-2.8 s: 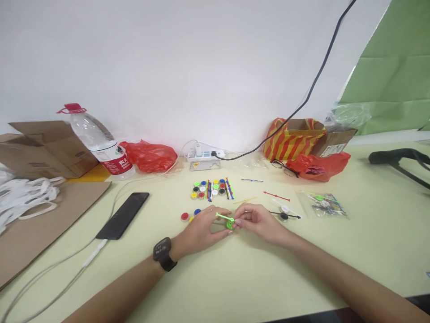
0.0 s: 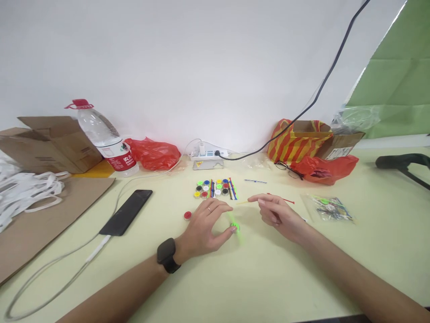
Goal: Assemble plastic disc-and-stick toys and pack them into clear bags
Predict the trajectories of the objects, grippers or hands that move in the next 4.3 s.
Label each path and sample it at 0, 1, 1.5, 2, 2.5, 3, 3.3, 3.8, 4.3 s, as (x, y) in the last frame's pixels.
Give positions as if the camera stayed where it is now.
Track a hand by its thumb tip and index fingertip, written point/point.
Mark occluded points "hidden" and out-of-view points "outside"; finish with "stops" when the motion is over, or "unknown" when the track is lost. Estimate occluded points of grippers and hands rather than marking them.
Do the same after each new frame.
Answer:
green plastic disc: (234, 227) (234, 227) (234, 227) (234, 227) (234, 227) (234, 227) (241, 228) (253, 230) hidden
green arrow stick: (234, 225) (234, 225) (234, 225) (234, 225) (234, 225) (234, 225) (234, 223) (252, 231) hidden
blue plastic disc: (201, 211) (201, 211) (201, 211) (201, 211) (207, 214) (214, 217) (214, 217) (213, 217) (226, 222)
left hand: (233, 227)/(234, 213) (208, 199)/(204, 206) (199, 188)/(195, 198) (206, 196)/(200, 206) (214, 203)/(210, 210) (218, 212)/(215, 216) (219, 213)/(216, 217) (217, 221)/(219, 220) (226, 226)/(231, 224)
right hand: (258, 201)/(250, 203) (258, 199)/(263, 209) (256, 204)/(260, 211) (250, 211)/(254, 218) (245, 226)/(238, 218) (243, 238)/(231, 222) (236, 260)/(221, 241) (244, 249)/(249, 237) (256, 213)/(277, 221)

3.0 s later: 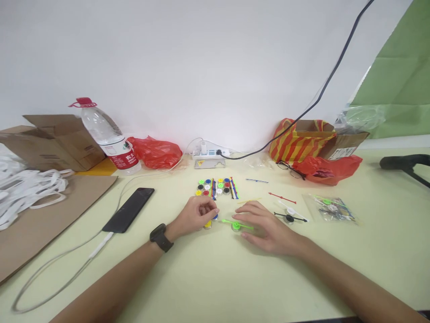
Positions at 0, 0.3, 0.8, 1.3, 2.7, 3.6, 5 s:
green plastic disc: (236, 225) (242, 227) (253, 230) hidden (287, 213) stops
green arrow stick: (237, 225) (234, 222) (253, 230) hidden (288, 215) stops
blue plastic disc: (214, 216) (214, 216) (214, 216) (226, 221) (231, 223) (232, 216) (233, 219)
blue arrow stick: (257, 180) (257, 180) (257, 180) (257, 180) (263, 186) (229, 214) (234, 216)
left hand: (219, 211)/(216, 215) (220, 212)/(216, 216) (218, 220)/(220, 219) (226, 225)/(232, 223) (231, 229)/(237, 224) (229, 224)/(232, 208) (226, 219)/(235, 219)
right hand: (243, 237)/(231, 221) (236, 259)/(222, 240) (245, 249)/(250, 237) (256, 212)/(278, 221) (268, 196)/(266, 199) (240, 219)/(238, 223) (244, 223)/(236, 223)

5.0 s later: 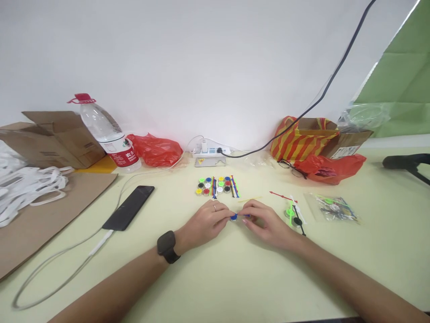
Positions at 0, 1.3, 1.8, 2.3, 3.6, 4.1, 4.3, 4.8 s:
yellow plastic disc: hidden (209, 210) (209, 210) (209, 210) (212, 208) (210, 200) stops
yellow arrow stick: (249, 199) (249, 199) (249, 199) (249, 199) (262, 191) (255, 193) (247, 200) (244, 209)
left hand: (227, 218)/(237, 217) (217, 215)/(215, 212) (216, 211)/(213, 213) (217, 213)/(216, 212) (217, 209)/(218, 207) (214, 201)/(218, 199) (215, 202)/(220, 197) (217, 203)/(221, 198)
right hand: (245, 221)/(237, 222) (251, 204)/(248, 199) (258, 198)/(252, 206) (279, 190)/(279, 193) (271, 196)/(269, 199) (266, 198)/(260, 196) (263, 204)/(252, 201) (259, 210)/(248, 210)

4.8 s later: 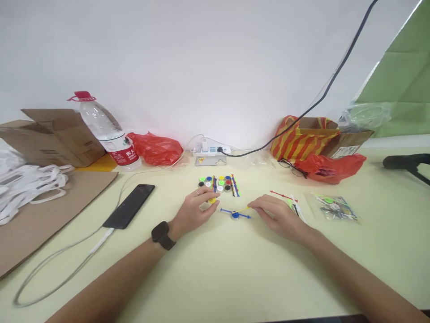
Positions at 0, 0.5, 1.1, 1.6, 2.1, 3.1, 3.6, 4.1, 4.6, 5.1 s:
blue plastic disc: (235, 214) (235, 214) (235, 214) (238, 214) (264, 220) hidden hidden (290, 206) stops
blue arrow stick: (236, 214) (236, 214) (236, 215) (239, 214) (264, 220) hidden hidden (290, 205) stops
yellow plastic disc: (213, 201) (213, 202) (212, 203) (212, 202) (213, 202) (233, 220) stops
yellow arrow stick: (245, 208) (247, 208) (246, 208) (248, 208) (263, 209) (251, 207) (249, 199) (231, 219) (236, 215) (236, 217)
left hand: (217, 203)/(221, 197) (217, 204)/(221, 199) (217, 204)/(221, 200) (217, 204)/(221, 200) (217, 205)/(221, 199) (238, 228)/(242, 221) (239, 229)/(241, 216) (241, 225)/(247, 218) (237, 223)/(243, 214) (236, 224)/(243, 216)
right hand: (259, 210)/(248, 209) (262, 209)/(251, 209) (262, 210)/(251, 210) (263, 210)/(252, 212) (275, 204)/(273, 211) (263, 204)/(256, 206) (256, 203)/(255, 201) (245, 222)/(242, 224) stops

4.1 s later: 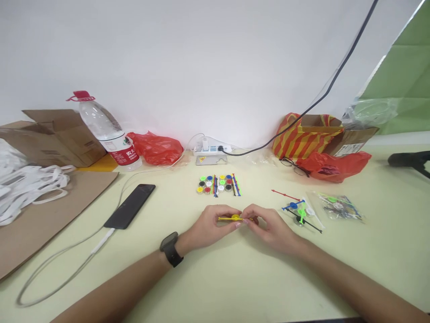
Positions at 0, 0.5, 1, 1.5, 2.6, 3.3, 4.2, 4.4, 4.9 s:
yellow arrow stick: (232, 219) (236, 216) (236, 218) (237, 217) (242, 220) (241, 219) stops
left hand: (243, 225)/(248, 218) (239, 223)/(244, 214) (237, 224)/(245, 216) (239, 223)/(244, 212) (238, 217)/(237, 212) stops
right hand: (247, 222)/(244, 224) (250, 222)/(244, 224) (250, 222)/(244, 225) (251, 218)/(245, 222) (261, 208)/(248, 205) (262, 205)/(275, 234) (259, 202)/(243, 215) (259, 203)/(243, 216) (261, 201)/(248, 220)

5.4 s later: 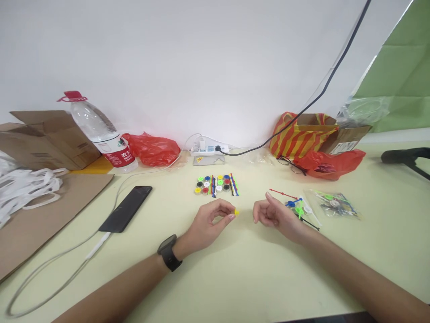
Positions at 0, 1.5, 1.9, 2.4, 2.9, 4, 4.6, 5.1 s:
yellow plastic disc: (236, 213) (267, 194) stops
yellow arrow stick: (238, 214) (267, 193) stops
red plastic disc: hidden (198, 213) (198, 213) hidden hidden (235, 220) stops
red arrow stick: (283, 194) (278, 191) (280, 192) (279, 191) (281, 177) (237, 219) stops
left hand: (234, 216)/(234, 213) (235, 228)/(241, 223) (241, 247)/(252, 225) (226, 217)/(222, 216) (219, 217)/(217, 212) (234, 224)/(239, 213) (235, 223)/(240, 221) (237, 226)/(243, 220)
right hand: (265, 193)/(257, 224) (283, 193)/(281, 195) (287, 194)/(286, 196) (285, 193)/(284, 196) (283, 180)/(284, 182) (242, 220)/(236, 224) (246, 223)/(238, 228) (245, 224)/(244, 230)

